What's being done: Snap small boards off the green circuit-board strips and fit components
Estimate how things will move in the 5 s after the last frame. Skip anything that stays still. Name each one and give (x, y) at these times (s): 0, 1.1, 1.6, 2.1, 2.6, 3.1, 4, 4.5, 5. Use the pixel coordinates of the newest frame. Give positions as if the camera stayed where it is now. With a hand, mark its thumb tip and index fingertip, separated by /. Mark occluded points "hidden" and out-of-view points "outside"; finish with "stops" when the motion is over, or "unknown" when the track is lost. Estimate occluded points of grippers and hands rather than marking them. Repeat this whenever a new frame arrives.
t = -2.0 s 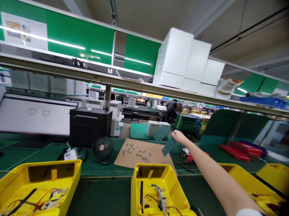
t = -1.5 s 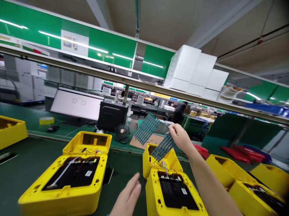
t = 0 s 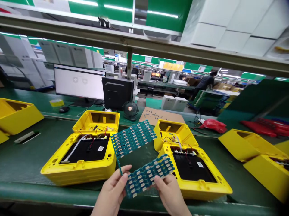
green circuit-board panel: (140, 156) (142, 153) (142, 149) (140, 149) (139, 147) (138, 148) (139, 163) stops
narrow green circuit-board strip: hidden hidden hidden hidden hidden (151, 173) (187, 191) (165, 189) (148, 180)
narrow green circuit-board strip: hidden hidden (161, 185) (152, 184) (158, 177) (154, 175) (193, 195) (167, 196) (150, 182)
left hand: (128, 171)/(130, 165) (134, 169)/(133, 165) (135, 167)/(134, 163) (135, 169)/(135, 165) (135, 168)/(134, 163) (134, 170)/(134, 165) (136, 176)/(134, 173) (139, 183)/(133, 170) (157, 199)/(153, 185)
right hand: (154, 175)/(149, 175) (158, 169)/(153, 171) (165, 163)/(162, 164) (159, 159)/(156, 162) (165, 157)/(163, 160) (159, 155)/(157, 160) (197, 175)/(192, 175) (168, 178)/(163, 180) (145, 184)/(144, 183)

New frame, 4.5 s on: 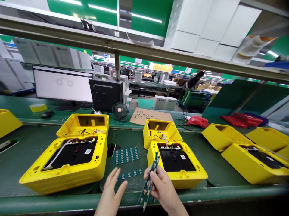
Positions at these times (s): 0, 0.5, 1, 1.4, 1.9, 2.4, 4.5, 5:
narrow green circuit-board strip: (148, 181) (134, 177) (125, 188) (112, 172) (96, 158) (121, 173) (138, 100) (134, 109)
narrow green circuit-board strip: (149, 187) (135, 178) (135, 184) (136, 188) (146, 177) (149, 160) (149, 97) (144, 115)
left hand: (126, 181)/(121, 169) (141, 192)/(140, 181) (129, 179)/(131, 173) (114, 163)/(117, 160) (107, 161)/(110, 159) (125, 177)/(126, 174) (140, 103)/(139, 109) (136, 110)/(135, 115)
right hand: (150, 171)/(147, 174) (130, 180)/(130, 179) unknown

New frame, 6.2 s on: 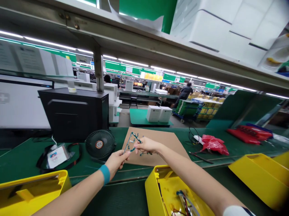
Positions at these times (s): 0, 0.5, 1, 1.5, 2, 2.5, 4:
narrow green circuit-board strip: (137, 139) (137, 138) (133, 140) (130, 142) (130, 143) (133, 150) hidden

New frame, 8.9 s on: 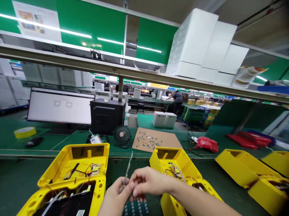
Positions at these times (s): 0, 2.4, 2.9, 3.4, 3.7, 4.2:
narrow green circuit-board strip: (127, 172) hidden (131, 180) outside outside outside
right hand: (133, 195)/(132, 188) (135, 137)/(137, 138) (139, 170)/(139, 174) outside outside outside

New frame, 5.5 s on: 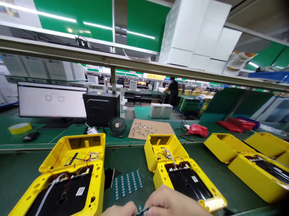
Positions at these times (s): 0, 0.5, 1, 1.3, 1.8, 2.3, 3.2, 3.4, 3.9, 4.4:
narrow green circuit-board strip: (142, 212) (155, 136) (142, 128) (142, 128) (145, 126) hidden hidden hidden hidden hidden
right hand: outside (163, 131)/(158, 137) (159, 135)/(161, 137) (157, 132)/(156, 132) (146, 125)/(148, 127) (143, 128)/(144, 130) (159, 137)/(159, 136) (157, 136)/(158, 135) (156, 134)/(158, 133) (159, 145)/(159, 147)

